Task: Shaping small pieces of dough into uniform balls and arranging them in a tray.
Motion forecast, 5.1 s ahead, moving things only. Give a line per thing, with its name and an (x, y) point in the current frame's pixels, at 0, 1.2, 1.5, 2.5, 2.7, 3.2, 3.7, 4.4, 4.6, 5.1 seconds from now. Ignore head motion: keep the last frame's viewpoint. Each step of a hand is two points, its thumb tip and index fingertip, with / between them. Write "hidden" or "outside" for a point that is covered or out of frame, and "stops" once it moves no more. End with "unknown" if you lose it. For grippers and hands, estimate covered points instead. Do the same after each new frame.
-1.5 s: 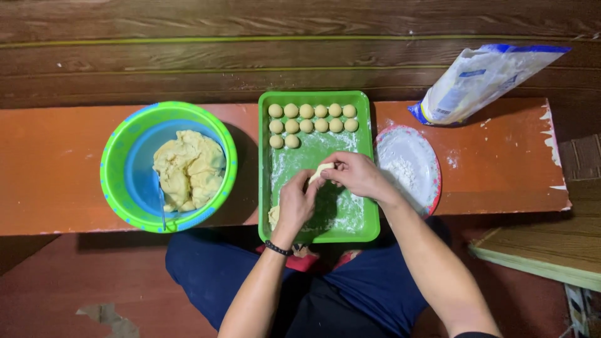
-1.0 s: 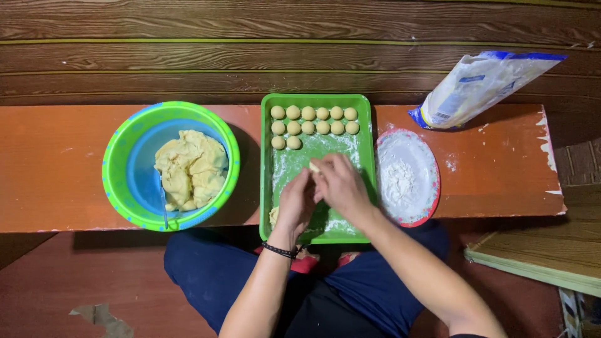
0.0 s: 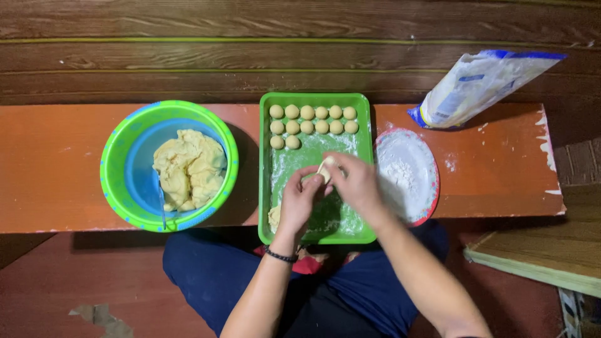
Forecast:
small dough ball: (325, 170) hidden hidden (317, 213) hidden hidden hidden hidden hidden hidden
left hand: (317, 174)/(318, 168) (329, 205)/(346, 197) (333, 205)/(341, 186) (320, 200)/(323, 181) (302, 217)/(334, 186) (313, 220)/(330, 179) (284, 173)/(319, 154) (290, 201)/(321, 174) (281, 183)/(303, 167) (316, 179)/(335, 168)
right hand: (323, 169)/(320, 158) (332, 207)/(333, 146) (316, 237)/(312, 175) (318, 220)/(328, 145) (292, 270)/(293, 196) (300, 241)/(301, 180) (301, 226)/(310, 161) (282, 206)/(287, 160) (278, 222)/(273, 173) (300, 193)/(304, 141)

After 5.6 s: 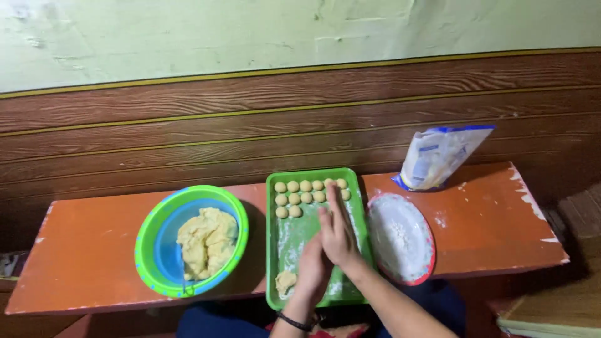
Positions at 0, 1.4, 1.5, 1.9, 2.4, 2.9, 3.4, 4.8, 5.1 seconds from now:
left hand: (317, 234)/(325, 221) (313, 236)/(323, 235) (316, 239)/(326, 238) (319, 225)/(334, 217) (309, 224)/(329, 215) (297, 226)/(311, 220) (325, 250)/(326, 244) (297, 231)/(323, 218) (313, 238)/(328, 225)
right hand: (317, 220)/(318, 192) (299, 247)/(298, 211) (292, 257)/(296, 215) (291, 267)/(285, 228) (322, 232)/(323, 196) (282, 280)/(282, 234) (280, 275)/(279, 236) (304, 264)/(302, 227) (310, 256)/(308, 226)

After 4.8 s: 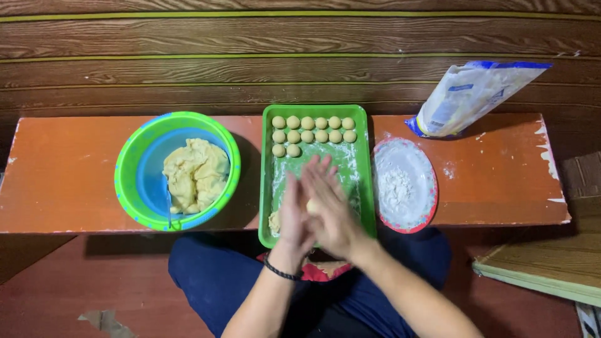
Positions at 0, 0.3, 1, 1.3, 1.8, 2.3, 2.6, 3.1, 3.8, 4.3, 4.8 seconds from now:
small dough ball: (313, 207) (324, 201) (316, 196) (312, 194) (306, 190) hidden hidden hidden (307, 193) (314, 192) hidden
left hand: (298, 175)/(328, 161) (313, 182)/(331, 169) (319, 187)/(327, 184) (298, 182)/(321, 171) (303, 174)/(315, 158) (307, 208)/(344, 184) (305, 181)/(339, 175) (318, 183)/(330, 171) (304, 173)/(316, 159) (312, 171)/(330, 160) (312, 176)/(332, 168)
right hand: (303, 211)/(304, 172) (310, 203)/(310, 170) (294, 215)/(294, 177) (288, 216)/(288, 179) (351, 160)/(357, 128) (298, 211)/(294, 176) (288, 217)/(289, 175) (292, 197)/(302, 155) (314, 192)/(308, 177) (333, 192)/(338, 161) (297, 212)/(299, 161)

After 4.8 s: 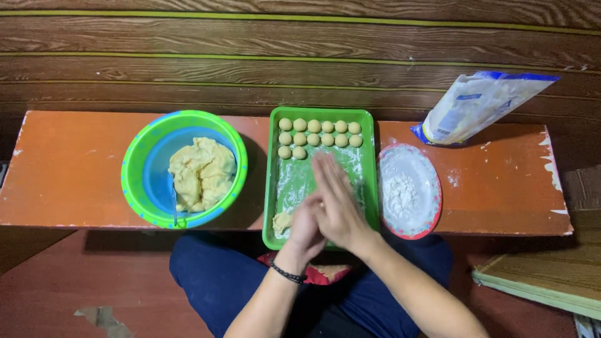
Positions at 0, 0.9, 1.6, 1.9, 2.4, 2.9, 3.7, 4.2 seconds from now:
small dough ball: hidden hidden hidden hidden (315, 196) (311, 185) (315, 155) (313, 155)
left hand: (319, 180)/(339, 173) (319, 189)/(326, 175) (320, 190)/(342, 177) (341, 212)/(351, 210) (314, 180)/(325, 174) (291, 183)/(303, 170) (270, 207)/(275, 198) (252, 211)/(256, 201)
right hand: (303, 216)/(306, 165) (354, 180)/(350, 153) (299, 214)/(297, 174) (314, 206)/(312, 172) (345, 185)/(339, 179) (309, 191)/(312, 175) (311, 161)/(316, 149) (281, 235)/(281, 216)

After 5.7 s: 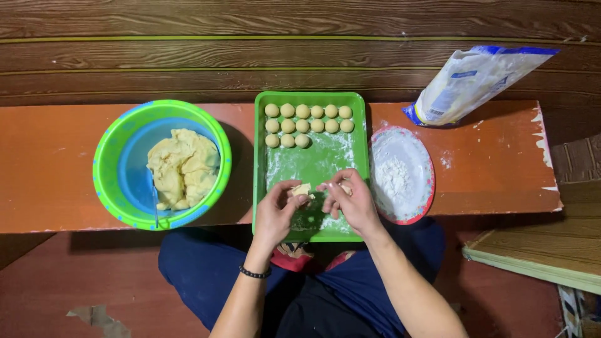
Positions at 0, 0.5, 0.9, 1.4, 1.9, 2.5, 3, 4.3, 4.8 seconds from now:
irregular lump of dough: (344, 190) (323, 195) (346, 187) hidden hidden (313, 199) hidden (321, 209) (314, 205)
small scrap of dough: (301, 191) (297, 189) (280, 191) (299, 212) (300, 223) stops
left hand: (305, 197)/(300, 182) (301, 188)/(303, 188) (287, 192)/(285, 184) (301, 215)/(302, 204) (286, 204)/(284, 185) (321, 202)/(320, 177) (296, 186)/(298, 175) (324, 211)/(318, 214) (319, 208)/(317, 205)
right hand: (330, 184)/(333, 180) (307, 196)/(310, 190) (332, 184)/(334, 175) (346, 167)/(348, 192) (347, 152)/(344, 180) (317, 188)/(306, 183) (360, 182)/(358, 216) (328, 204)/(326, 200) (325, 201)/(321, 191)

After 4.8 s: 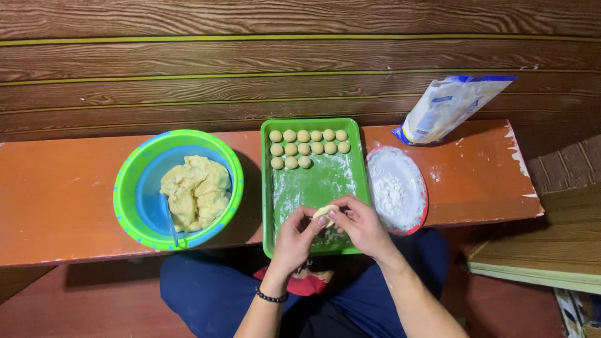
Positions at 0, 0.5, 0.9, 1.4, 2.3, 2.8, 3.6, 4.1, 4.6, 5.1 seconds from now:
irregular lump of dough: (325, 213) (328, 201) (325, 210) (324, 212) (316, 208) (314, 203) (321, 201) (322, 209) (326, 205) (327, 203)
left hand: (326, 219)/(323, 217) (321, 202)/(322, 194) (323, 209)/(324, 206) (314, 203)/(321, 206) (315, 205)/(316, 204) (312, 204)/(313, 201) (325, 211)/(332, 210) (329, 215)/(333, 211) (332, 213)/(316, 197) (330, 208)/(332, 208)
right hand: (330, 214)/(326, 204) (332, 202)/(327, 192) (325, 205)/(321, 197) (326, 208)/(323, 199) (324, 205)/(322, 193) (322, 205)/(318, 194) (321, 192)/(315, 184) (327, 208)/(320, 197) (327, 206)/(323, 198) (330, 205)/(327, 191)

